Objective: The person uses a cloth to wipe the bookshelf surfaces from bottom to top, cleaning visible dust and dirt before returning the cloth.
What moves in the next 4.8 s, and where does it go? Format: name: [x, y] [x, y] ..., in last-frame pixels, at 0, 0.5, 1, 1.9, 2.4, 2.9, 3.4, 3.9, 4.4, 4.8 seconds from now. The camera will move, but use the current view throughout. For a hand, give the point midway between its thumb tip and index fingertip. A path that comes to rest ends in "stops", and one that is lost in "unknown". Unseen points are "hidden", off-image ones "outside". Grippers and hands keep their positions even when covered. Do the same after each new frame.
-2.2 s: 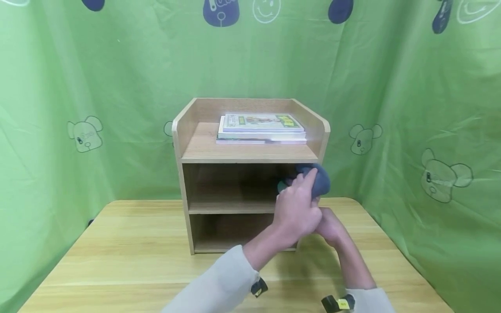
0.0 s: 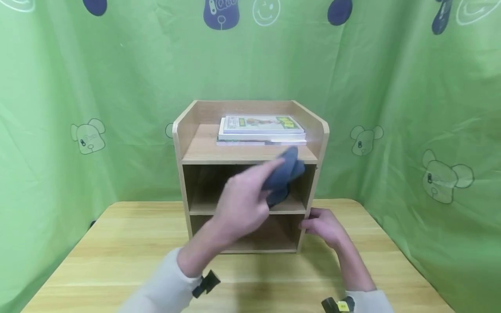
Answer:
gray and green cloth: [283, 176] [241, 99] [220, 146] [283, 151] [283, 150] [265, 151] [223, 151] [216, 151] [276, 152] [280, 153]
left hand: [287, 176] [248, 110] [262, 154] [321, 158] [322, 156] [303, 157] [266, 157] [261, 155] [314, 158] [319, 159]

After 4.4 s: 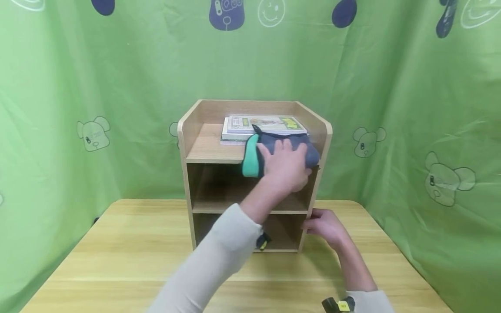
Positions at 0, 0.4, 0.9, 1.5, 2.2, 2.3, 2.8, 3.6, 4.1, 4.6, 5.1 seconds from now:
gray and green cloth: [279, 152] [284, 153] [252, 152] [214, 147] [224, 153] [237, 154] [289, 156] [228, 152] [216, 148] [217, 151] [220, 142]
left hand: [317, 158] [323, 159] [290, 159] [247, 148] [264, 151] [276, 154] [324, 160] [269, 155] [248, 147] [249, 153] [244, 142]

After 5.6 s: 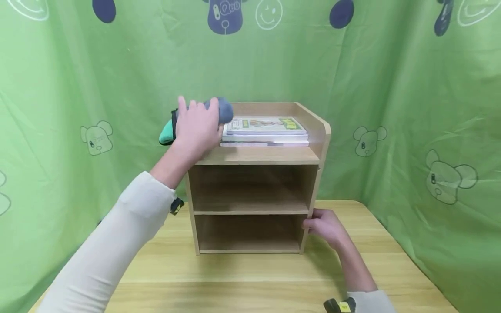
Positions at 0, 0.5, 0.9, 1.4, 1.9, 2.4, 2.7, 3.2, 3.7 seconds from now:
gray and green cloth: [199, 118] [195, 138] [195, 141] [196, 140] [201, 143] [203, 131] [205, 134] [206, 129] hidden
left hand: [230, 117] [232, 153] [236, 148] [225, 153] [232, 156] [231, 141] [231, 152] [231, 145] unknown

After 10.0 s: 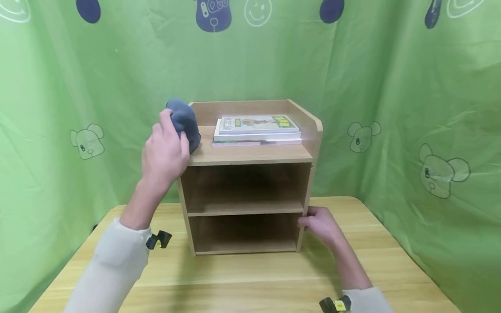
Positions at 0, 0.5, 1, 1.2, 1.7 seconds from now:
gray and green cloth: [181, 126] [177, 130] [185, 126] [191, 123] hidden
left hand: [189, 123] [187, 135] [195, 122] [198, 124] unknown

